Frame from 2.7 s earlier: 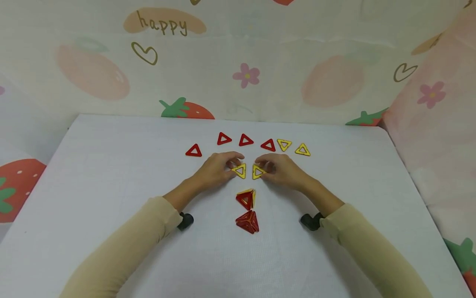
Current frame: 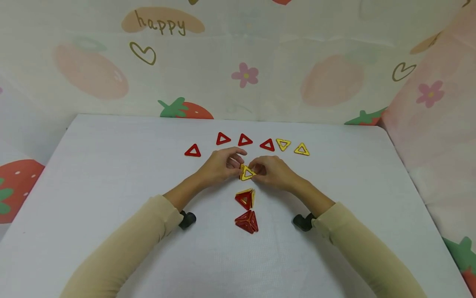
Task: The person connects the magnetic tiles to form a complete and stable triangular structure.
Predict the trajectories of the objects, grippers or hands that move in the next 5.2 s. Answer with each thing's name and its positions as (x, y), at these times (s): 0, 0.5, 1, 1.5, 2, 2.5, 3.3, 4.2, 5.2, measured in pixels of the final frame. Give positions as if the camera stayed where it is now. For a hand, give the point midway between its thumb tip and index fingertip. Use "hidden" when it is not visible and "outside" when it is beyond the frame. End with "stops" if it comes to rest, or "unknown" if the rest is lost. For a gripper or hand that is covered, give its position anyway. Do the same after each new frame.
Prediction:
yellow and red triangle tile: (301, 150) (301, 150) (301, 150) (301, 150) (301, 150) (301, 150) (294, 156) (271, 165) (258, 168)
right hand: (247, 173) (247, 173) (247, 172) (271, 152) (292, 146) (295, 148) (288, 153) (267, 162) (256, 164)

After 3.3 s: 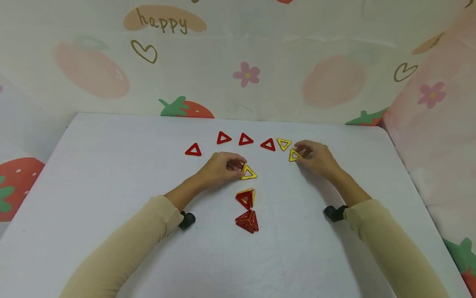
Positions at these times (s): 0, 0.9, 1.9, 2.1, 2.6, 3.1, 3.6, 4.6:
yellow and red triangle tile: (295, 156) (271, 165) (259, 168) stops
right hand: (289, 153) (268, 161) (256, 163) stops

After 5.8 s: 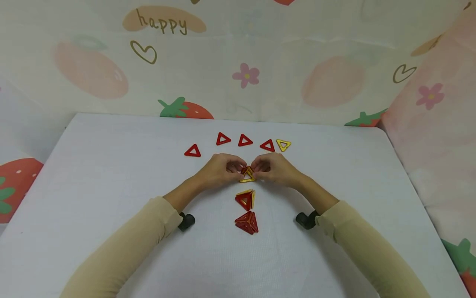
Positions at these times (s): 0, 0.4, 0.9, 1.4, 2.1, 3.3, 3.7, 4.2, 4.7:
yellow and red triangle tile: (283, 145) (283, 145) (283, 145) (283, 145) (283, 145) (283, 144) (283, 146) (284, 153) (278, 162)
right hand: (248, 172) (247, 174) (247, 173) (248, 171) (247, 171) (277, 145) (277, 147) (277, 153) (274, 160)

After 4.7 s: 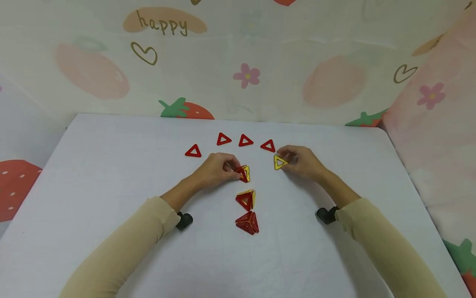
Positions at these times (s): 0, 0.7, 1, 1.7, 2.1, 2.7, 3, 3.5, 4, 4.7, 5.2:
yellow and red triangle tile: (279, 162) (266, 170) (263, 171) (255, 173) stops
right hand: (274, 160) (262, 167) (259, 168) (255, 169) (255, 170) (254, 170) (254, 169) (254, 164) (253, 170) stops

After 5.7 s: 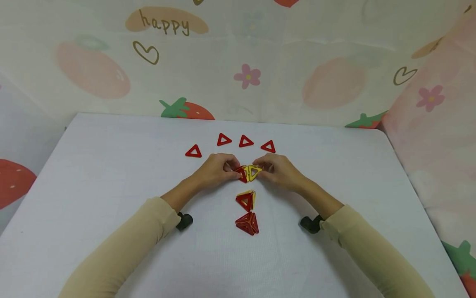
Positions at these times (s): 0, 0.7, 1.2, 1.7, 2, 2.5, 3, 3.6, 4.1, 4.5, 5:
left hand: (238, 171) (238, 172) (238, 172) (238, 172) (238, 172) (241, 173) (242, 178) (241, 178) (218, 152) (194, 144) (191, 151)
right hand: (251, 169) (246, 169) (242, 170) (243, 171) (243, 171) (247, 172) (248, 175) (250, 174) (267, 150) (271, 146) (269, 146)

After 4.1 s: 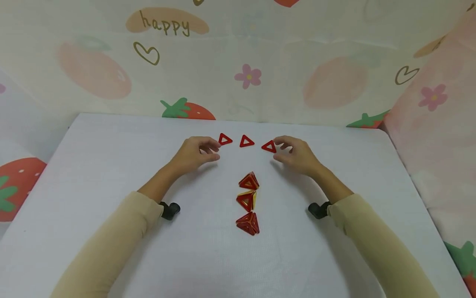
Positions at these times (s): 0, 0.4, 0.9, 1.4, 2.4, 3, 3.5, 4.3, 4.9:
red triangle tile: (195, 152) (195, 152) (195, 152) (195, 152) (211, 156) (221, 157) (227, 157) (234, 159) (235, 159)
red triangle tile: (269, 147) (269, 147) (269, 147) (268, 147) (262, 153) (256, 156) (252, 157) (248, 159) (245, 159)
left hand: (218, 152) (195, 144) (192, 151) (193, 151) (209, 154) (218, 154) (224, 154) (230, 155) (231, 155)
right hand: (268, 150) (271, 146) (270, 146) (268, 146) (262, 150) (257, 152) (253, 153) (249, 154) (247, 154)

